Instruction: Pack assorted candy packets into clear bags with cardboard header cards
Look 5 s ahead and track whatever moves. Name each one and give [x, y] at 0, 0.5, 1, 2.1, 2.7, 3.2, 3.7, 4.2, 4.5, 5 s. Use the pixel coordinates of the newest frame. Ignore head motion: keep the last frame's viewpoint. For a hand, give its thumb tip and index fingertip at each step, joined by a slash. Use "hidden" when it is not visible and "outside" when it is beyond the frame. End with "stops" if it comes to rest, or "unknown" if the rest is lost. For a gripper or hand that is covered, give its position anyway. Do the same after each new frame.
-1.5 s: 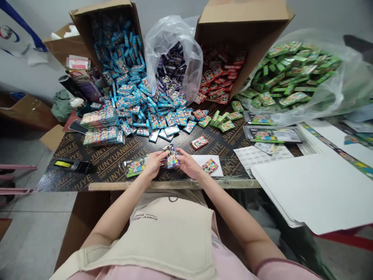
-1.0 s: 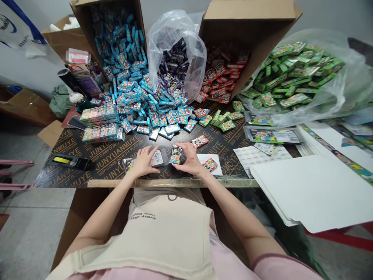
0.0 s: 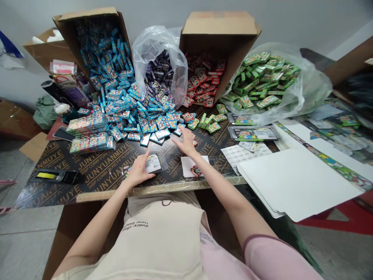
clear bag with printed card: [146, 166] [139, 170] [137, 171] [140, 169] [145, 164] [146, 166] [137, 168] [137, 168] [142, 165] [136, 169]
red candy packet: [192, 143] [174, 151] [157, 164] [169, 157] [162, 160] hidden hidden hidden hidden hidden
green candy packet: hidden hidden hidden hidden hidden [215, 125] [170, 157] [164, 163] [167, 158] [166, 187]
left hand: [154, 174]/[150, 150] [163, 164]/[157, 149] [155, 155]/[148, 145] [156, 173]/[149, 152] [152, 172]/[146, 147] [153, 172]/[153, 151] [168, 155]/[175, 161] [158, 165]/[156, 160] [150, 176]/[148, 152] [160, 181]/[159, 180]
right hand: [172, 139]/[177, 128] [173, 158]/[172, 135] [161, 176]/[159, 153] [167, 167]/[169, 147] [165, 170]/[170, 143] [205, 130]/[220, 118] [169, 172]/[177, 141] [167, 172]/[163, 152] [170, 167]/[170, 149] [175, 195]/[157, 175]

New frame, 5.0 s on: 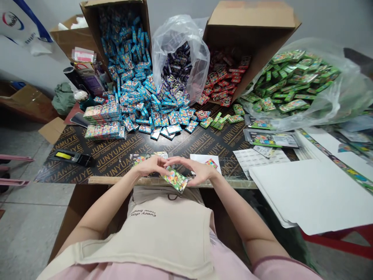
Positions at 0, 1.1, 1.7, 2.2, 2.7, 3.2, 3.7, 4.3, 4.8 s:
clear bag with printed card: [148, 159] [156, 160] [168, 155] [170, 158] [180, 161] [168, 154] [168, 150] stops
green candy packet: [177, 180] [174, 161] hidden hidden hidden hidden hidden hidden hidden
red candy packet: [210, 164] [210, 164] [210, 164] [210, 164] [210, 164] [209, 168] [228, 164] [232, 166] [238, 168]
small white sticker sheet: [205, 163] [205, 163] [205, 163] [205, 163] [205, 163] [205, 163] [207, 166] [200, 156] [199, 147]
left hand: [170, 174]/[169, 173] [159, 172]/[161, 147] [160, 140]/[162, 144] [166, 143]/[164, 144] [170, 148]/[167, 151] [157, 139]/[158, 138] [198, 163]/[195, 158] [192, 167]/[189, 166] [188, 155]/[181, 140]
right hand: [186, 188]/[168, 167] [174, 171]/[174, 148] [172, 135]/[175, 133] [178, 141]/[177, 140] [178, 146]/[178, 147] [207, 155]/[212, 148] [221, 164]/[229, 154] [217, 156]/[216, 149] [209, 155]/[213, 145]

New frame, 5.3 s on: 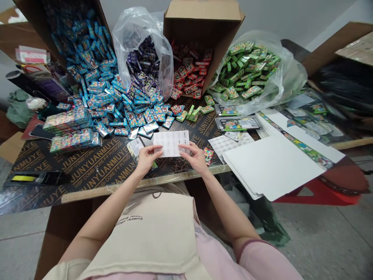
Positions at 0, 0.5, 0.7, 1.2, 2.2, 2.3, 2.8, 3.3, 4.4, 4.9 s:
clear bag with printed card: [138, 151] [138, 151] [138, 151] [138, 151] [138, 151] [138, 151] [138, 151] [138, 151] [145, 157] [148, 158]
red candy packet: [208, 156] [208, 156] hidden hidden [192, 152] [192, 151] [172, 155] stops
small white sticker sheet: [171, 144] [171, 148] [171, 155] [175, 161] [183, 161] stops
left hand: [163, 153]/[162, 148] [161, 149]/[160, 150] [161, 149]/[160, 153] [166, 154]/[161, 157] [176, 154]/[174, 154] [175, 153]/[173, 154] [177, 153]/[173, 154] [166, 149]/[166, 147] [139, 143]/[140, 144] [143, 146]/[148, 146]
right hand: [180, 153]/[179, 146] [180, 150]/[180, 150] [183, 150]/[184, 153] [187, 150]/[187, 153] [183, 157]/[187, 143] [181, 155]/[184, 141] [179, 148]/[178, 144] [174, 152]/[170, 147] [149, 137]/[153, 115] [160, 144]/[156, 135]

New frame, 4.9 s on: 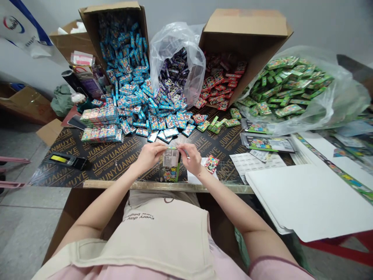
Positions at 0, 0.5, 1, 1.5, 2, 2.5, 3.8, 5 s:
clear bag with printed card: [170, 163] [170, 165] [169, 165] [168, 165] [169, 165] [159, 146] [166, 166] [167, 167]
left hand: [164, 150]/[169, 150] [167, 152]/[169, 154] [170, 152]/[167, 153] [170, 154]/[166, 152] [169, 154]/[165, 152] [149, 140]/[143, 135] [166, 155]/[164, 155] [165, 157]/[165, 159]
right hand: [181, 150]/[180, 142] [173, 143]/[182, 115] [168, 149]/[162, 127] [167, 147]/[171, 127] [167, 150]/[169, 138] [181, 145]/[185, 137] [172, 152]/[176, 137] [167, 153]/[172, 156]

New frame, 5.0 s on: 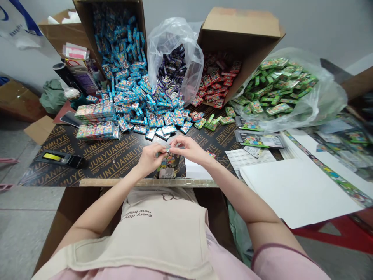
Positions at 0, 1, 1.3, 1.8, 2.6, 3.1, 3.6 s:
clear bag with printed card: [169, 163] [140, 143] [94, 129] [99, 126] stops
clear bag with printed card: [260, 139] [260, 139] [260, 139] [260, 139] [223, 139] [220, 144] [167, 158]
left hand: [166, 153]/[166, 155] [141, 149]/[141, 145] [101, 135]/[106, 128] [120, 141]/[114, 126] [138, 150]/[136, 140] [141, 152]/[139, 142] [161, 143]/[175, 142]
right hand: [168, 149]/[173, 152] [186, 137]/[185, 136] [179, 149]/[178, 148] [222, 145]/[227, 138] [204, 144]/[212, 132] [201, 137]/[205, 132] [169, 142]/[175, 140]

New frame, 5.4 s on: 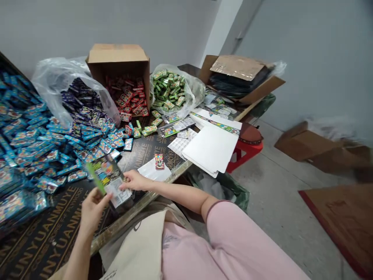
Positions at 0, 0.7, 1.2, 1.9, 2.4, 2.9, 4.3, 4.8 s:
clear bag with printed card: [110, 180] [106, 194] [100, 199] [97, 205] [99, 201] [75, 210] [78, 215] [79, 212]
blue candy packet: hidden hidden hidden [96, 162] [96, 162] [107, 159] [113, 192] [112, 191]
right hand: [115, 195]/[123, 187] [116, 169]/[110, 179] [115, 182]/[112, 181] [120, 185]/[115, 185] [121, 184]/[116, 184] [103, 166]/[106, 150] [121, 200]/[113, 183] [120, 199]/[110, 184]

